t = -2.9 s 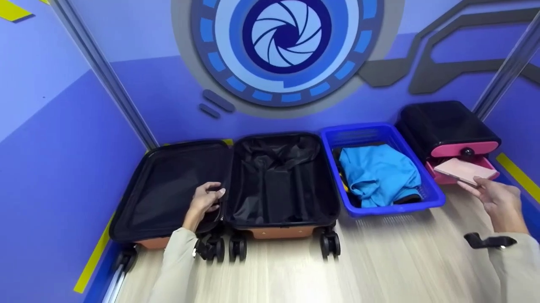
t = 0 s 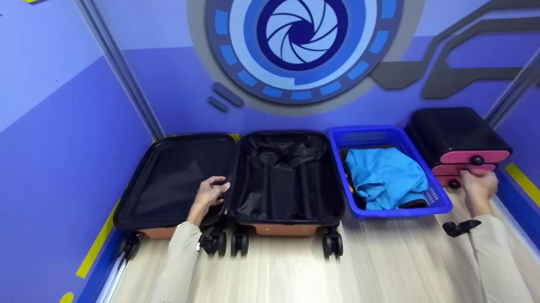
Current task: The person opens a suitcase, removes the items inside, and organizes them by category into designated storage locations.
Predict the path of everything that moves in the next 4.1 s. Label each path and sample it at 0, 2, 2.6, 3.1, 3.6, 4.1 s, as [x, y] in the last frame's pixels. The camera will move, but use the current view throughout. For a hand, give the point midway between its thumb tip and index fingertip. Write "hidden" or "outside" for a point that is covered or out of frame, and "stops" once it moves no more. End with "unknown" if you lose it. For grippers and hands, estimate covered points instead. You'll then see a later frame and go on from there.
rose gold suitcase with black-lined lid: [180, 180] [180, 180] [176, 156] [213, 123] [276, 152] [285, 160]
left hand: [232, 184] [125, 221] [120, 167] [222, 129] [347, 190] [344, 235]

